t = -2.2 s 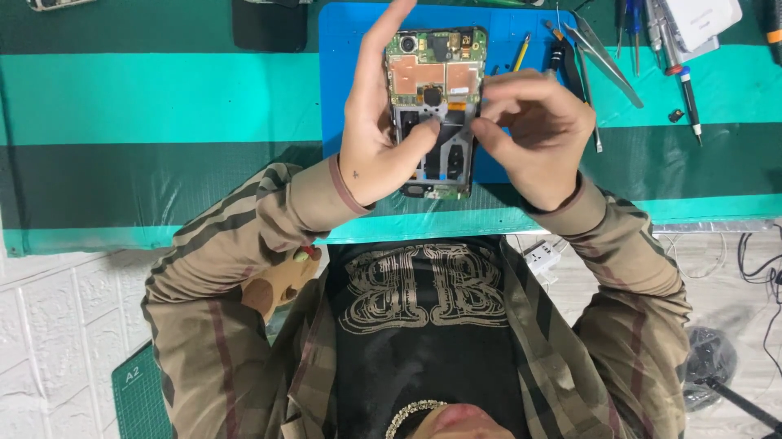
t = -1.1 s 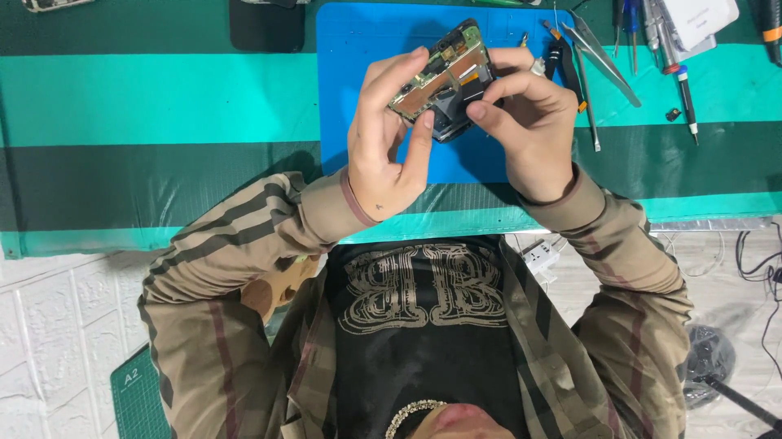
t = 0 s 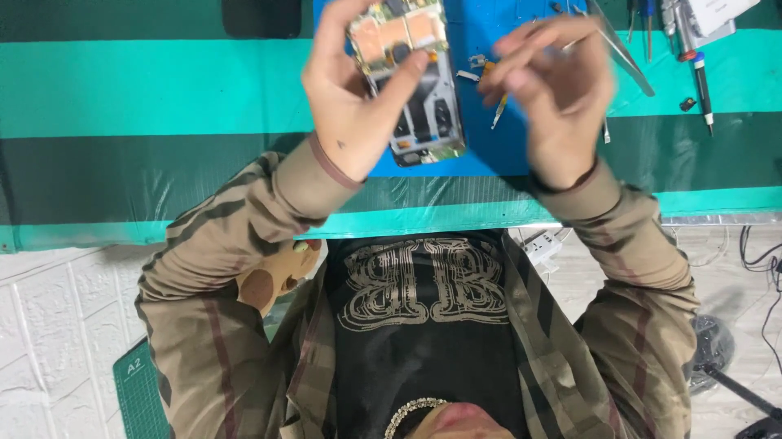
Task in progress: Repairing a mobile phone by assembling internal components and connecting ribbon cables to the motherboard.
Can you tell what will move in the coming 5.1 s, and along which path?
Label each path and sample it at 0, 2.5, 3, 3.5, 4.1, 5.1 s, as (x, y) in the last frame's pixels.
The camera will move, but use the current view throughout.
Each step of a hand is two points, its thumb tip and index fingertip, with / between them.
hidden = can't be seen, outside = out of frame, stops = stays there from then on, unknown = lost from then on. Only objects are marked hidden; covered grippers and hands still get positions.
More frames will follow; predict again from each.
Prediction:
opened smartphone with exposed motherboard: (409, 76) hidden (354, 20) (341, 23) (357, 46) (411, 66)
long black ribbon cable: (583, 55) (583, 55) (583, 55) (583, 55) (583, 55) (560, 46)
small orange flex cable: (484, 65) (531, 23) (472, 91) stops
right hand: (509, 66)/(537, 47) (544, 31)/(533, 37) (563, 19)/(556, 35) unknown

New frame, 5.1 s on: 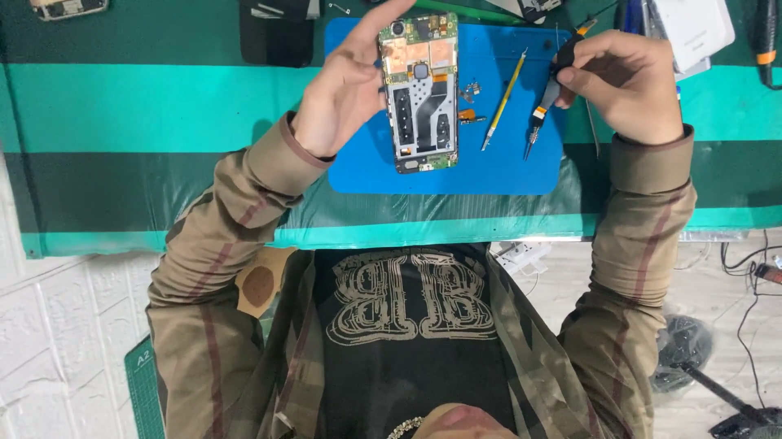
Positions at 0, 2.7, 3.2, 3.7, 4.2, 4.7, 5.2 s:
opened smartphone with exposed motherboard: (420, 91) (421, 48) (419, 48) (426, 53) (448, 67) (463, 75) (462, 79)
long black ribbon cable: (558, 71) hidden hidden (586, 49) (512, 103) (498, 113) (495, 106)
left hand: (376, 67)/(411, 2) (407, 73)/outside (409, 74)/(385, 1) (398, 70)/outside (431, 96)/(410, 10) (437, 104)/(437, 30) (437, 110)/(425, 21)

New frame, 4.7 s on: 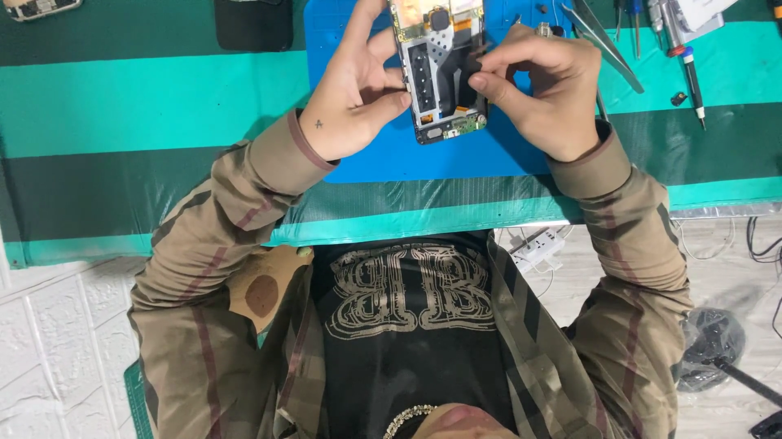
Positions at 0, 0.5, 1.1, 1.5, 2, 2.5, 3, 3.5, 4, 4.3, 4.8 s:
opened smartphone with exposed motherboard: (440, 46) (440, 51) (433, 54) (438, 53) (438, 55) (436, 56) (420, 40) (436, 3) outside outside outside
long black ribbon cable: (470, 67) (468, 61) (450, 66) (441, 75) (435, 84) (432, 85) (420, 71) (432, 59) outside (478, 2) (471, 3)
left hand: (418, 83)/outside (418, 90)/outside (432, 118)/outside (450, 144)/outside (448, 136)/outside (453, 123)/outside (451, 112)/outside (464, 83)/outside (512, 39)/outside (497, 46)/outside (497, 36)/outside
right hand: (473, 74)/(480, 71) (476, 71)/(486, 54) (460, 95)/(462, 82) (453, 114)/(453, 91) (447, 118)/(445, 97) (444, 121)/(441, 100) (462, 90)/(508, 77) (451, 103)/(468, 65) (506, 43)/(522, 12) (495, 48)/(512, 13) (495, 39)/(508, 0)

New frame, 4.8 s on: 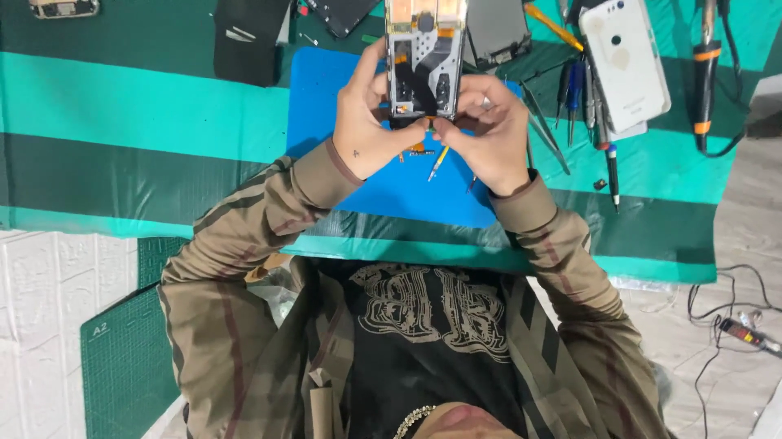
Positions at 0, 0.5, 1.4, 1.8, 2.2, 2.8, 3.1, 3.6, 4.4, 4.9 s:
opened smartphone with exposed motherboard: (425, 46) (427, 51) (440, 58) (459, 84) (457, 101) (452, 121) (459, 118) (461, 125) (458, 132) (446, 125)
long black ribbon cable: (417, 87) (420, 80) (435, 87) (449, 108) (450, 137) (439, 148) (446, 151) (444, 157) (440, 160) (431, 154)
left hand: (437, 114)/(404, 40) (438, 114)/(397, 31) (443, 123)/(408, 39) (453, 146)/(437, 63) (437, 120)/(437, 84) (431, 119)/(431, 87) (436, 132)/(412, 61) (433, 129)/(417, 85) (429, 129)/(407, 86) (423, 112)/(406, 74)
right hand: (435, 116)/(446, 91) (431, 120)/(449, 85) (442, 123)/(463, 97) (457, 123)/(469, 92) (450, 120)/(457, 120) (442, 122)/(454, 122) (455, 124)/(466, 118) (451, 131)/(465, 128) (452, 140)/(463, 137) (459, 138)/(466, 132)

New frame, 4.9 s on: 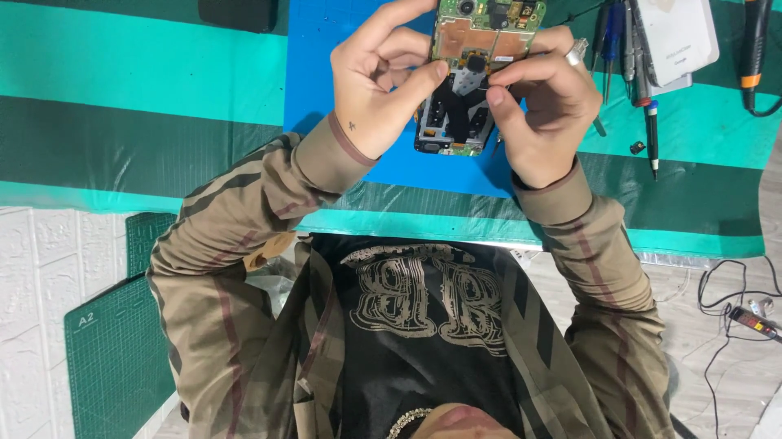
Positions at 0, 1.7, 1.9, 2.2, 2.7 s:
opened smartphone with exposed motherboard: (474, 73) hidden hidden hidden (413, 35)
long black ribbon cable: (455, 110) hidden hidden hidden (409, 35)
small orange flex cable: (437, 107) (437, 107) (437, 107) (423, 114) (488, 79)
right hand: (490, 87)/(496, 82) (578, 18)/outside (516, 49)/(518, 48) (429, 118)/(430, 102) (498, 74)/(493, 71)

